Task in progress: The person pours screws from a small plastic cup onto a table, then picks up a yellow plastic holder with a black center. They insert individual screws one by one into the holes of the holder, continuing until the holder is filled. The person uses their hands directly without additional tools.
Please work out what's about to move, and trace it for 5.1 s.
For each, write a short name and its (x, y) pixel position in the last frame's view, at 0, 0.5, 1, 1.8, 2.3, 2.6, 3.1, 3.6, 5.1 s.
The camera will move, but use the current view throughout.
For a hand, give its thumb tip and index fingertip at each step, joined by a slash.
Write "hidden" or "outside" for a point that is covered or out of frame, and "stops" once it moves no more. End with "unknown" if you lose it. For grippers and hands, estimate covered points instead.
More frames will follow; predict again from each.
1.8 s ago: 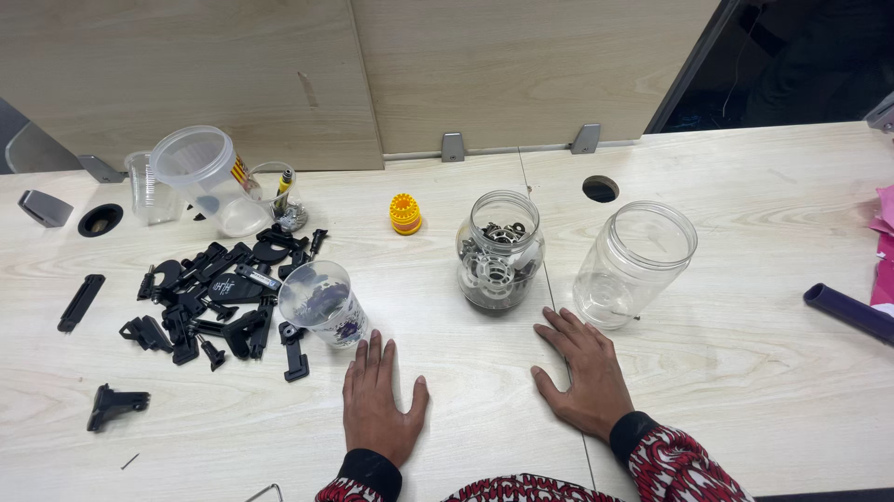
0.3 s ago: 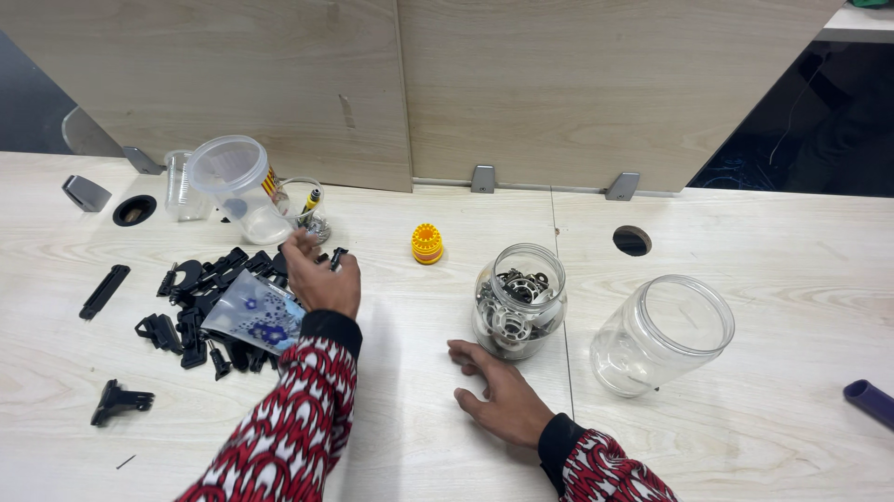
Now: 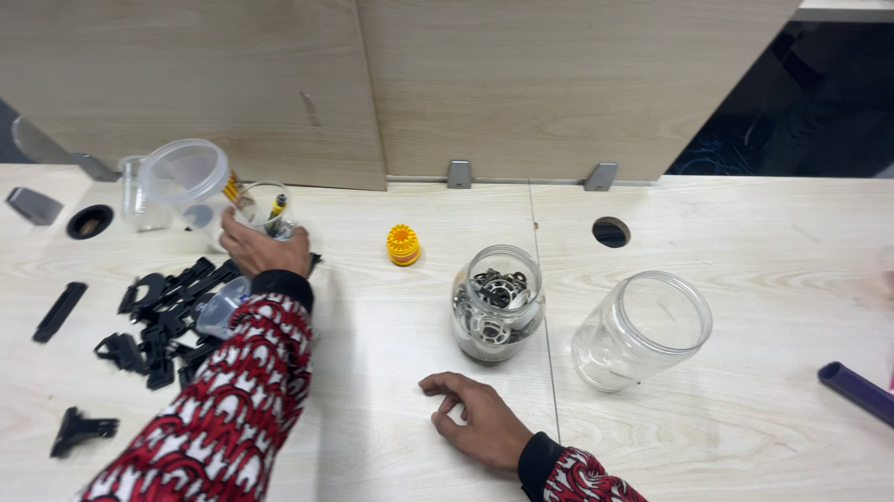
small clear plastic cup: (268, 212) (277, 209) (377, 336) (418, 414) (384, 410) (369, 416) (402, 423) (413, 420) (340, 290)
yellow and black screwdriver handle: (277, 211) (292, 204) (383, 344) (417, 417) (441, 411) (484, 417) (484, 434) (486, 432) (501, 430)
bunch of small metal screws and bits: (281, 230) (279, 228) (378, 345) (431, 408) (378, 414) (391, 434) (418, 437) (390, 381) (370, 380)
left hand: (299, 230)/(225, 212) (300, 222)/(286, 225) (398, 358)/(384, 352) (450, 433)/(401, 386) (415, 425)/(364, 394) (381, 406)/(358, 396) (406, 405)/(413, 419) (409, 408)/(418, 421) (375, 310)/(324, 295)
right hand: (438, 420)/(425, 389) (446, 418)/(433, 390) (408, 454)/(434, 352) (419, 488)/(460, 395) (496, 393)/(483, 378) (530, 398)/(513, 398) (523, 406)/(509, 408) (521, 405)/(509, 409) (528, 378)/(506, 389)

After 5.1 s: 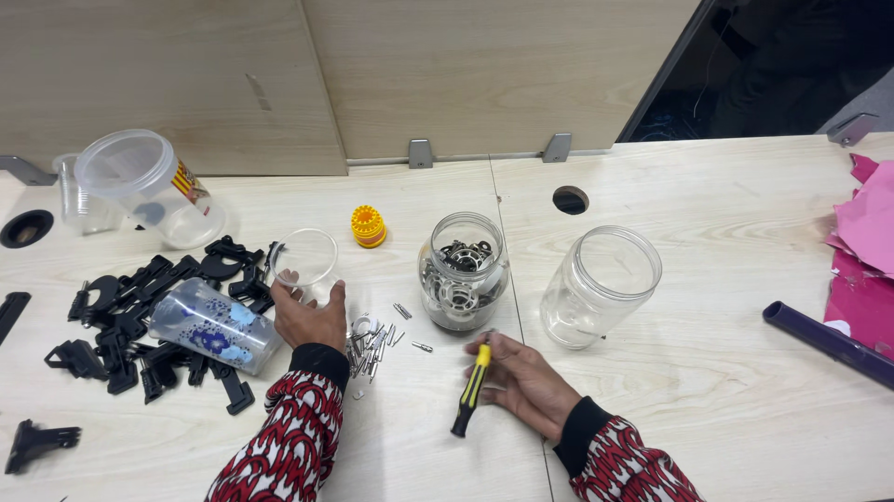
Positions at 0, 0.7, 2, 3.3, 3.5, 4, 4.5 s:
small clear plastic cup: (306, 268) (293, 250) stops
yellow and black screwdriver handle: (472, 388) (438, 352) (432, 294) (384, 385) (382, 385) (358, 396) (358, 396)
yellow plastic bit holder: (367, 226) (367, 226) (378, 330) (384, 385) stops
left hand: (344, 287)/(291, 275) (393, 264)/(366, 239) (403, 330)/(366, 310) (405, 400)/(368, 370) stops
right hand: (494, 336)/(476, 350) (419, 331)/(419, 301) (453, 278)/(467, 253) (382, 389)/(377, 350) (373, 394)/(368, 356) (423, 357)/(422, 341) (415, 360)/(424, 351)

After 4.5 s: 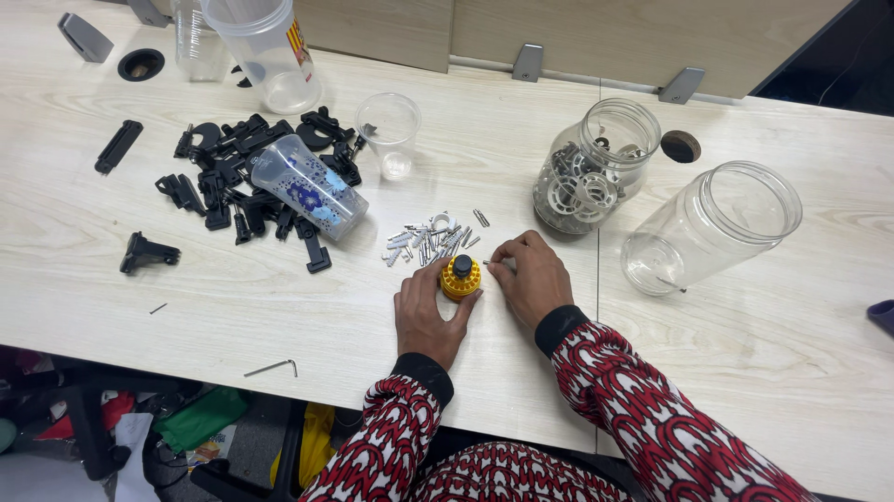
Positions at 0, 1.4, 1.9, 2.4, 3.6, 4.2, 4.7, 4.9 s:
small metal screwdriver bit: (490, 262) (507, 281) (507, 268) (491, 273) (473, 270) (471, 268) (462, 271) (460, 272)
left hand: (480, 294)/(448, 259) (478, 291)/(447, 257) (465, 297)/(446, 255) (451, 299)/(442, 255) (452, 300)/(446, 255) (451, 297)/(443, 256) (447, 303)/(442, 259) (446, 305)/(439, 259)
right hand: (489, 266)/(498, 261) (505, 292)/(499, 275) (503, 272)/(512, 265) (497, 280)/(499, 276) (485, 278)/(471, 261) (482, 277)/(472, 266) (474, 273)/(469, 265) (467, 275)/(468, 261)

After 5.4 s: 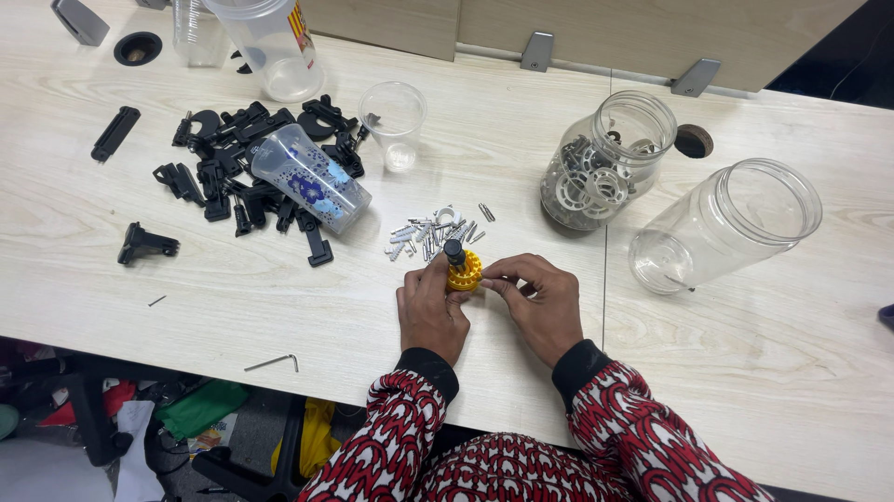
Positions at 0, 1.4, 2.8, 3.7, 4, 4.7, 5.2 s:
small metal screwdriver bit: (481, 280) (488, 272) (497, 258) (471, 268) (468, 274) stops
right hand: (488, 283)/(485, 272) (485, 281)/(484, 243) (500, 265)/(495, 250) (476, 276)/(478, 256) (473, 280)/(474, 266) (473, 277)/(474, 272) (479, 273)/(473, 268)

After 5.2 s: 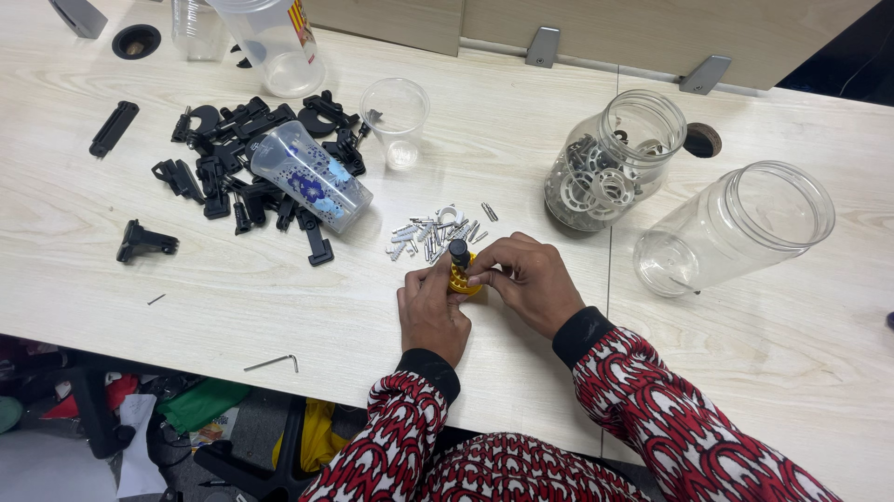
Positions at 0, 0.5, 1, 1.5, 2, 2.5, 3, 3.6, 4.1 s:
small metal screwdriver bit: (468, 278) (465, 276) (477, 270) (470, 269) (466, 275) (472, 275) (472, 267) (478, 260) (473, 271)
right hand: (481, 278)/(476, 273) (473, 281)/(472, 275) (484, 267)/(491, 264) (477, 272)/(477, 265) (465, 297)/(470, 277) (477, 285)/(472, 269) (473, 273)/(475, 264) (477, 266)/(480, 257) (476, 269)/(473, 258)

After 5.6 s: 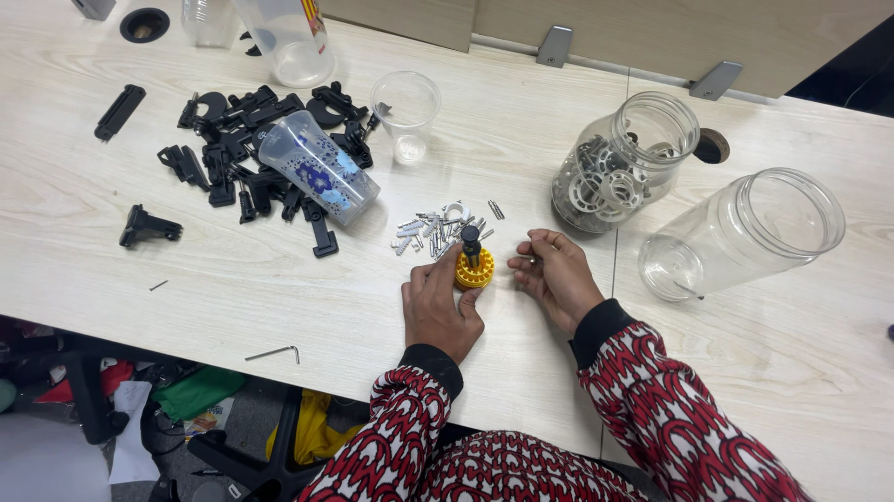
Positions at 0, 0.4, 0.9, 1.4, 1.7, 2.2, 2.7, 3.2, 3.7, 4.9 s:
left hand: (466, 298)/(457, 244) (467, 297)/(458, 244) (468, 295)/(459, 243) (461, 297)/(462, 243) (461, 297)/(460, 243) (456, 297)/(458, 243) (456, 296)/(455, 244) (457, 298)/(454, 248) (456, 298)/(455, 248) (491, 286)/(463, 246)
right hand: (538, 240)/(529, 240) (486, 246)/(490, 236) (505, 257)/(493, 254) (494, 263)/(490, 256) (501, 261)/(495, 262) (489, 263)/(493, 259) (489, 277)/(484, 257) (489, 279)/(495, 257) (516, 276)/(504, 261) (504, 239)/(513, 233)

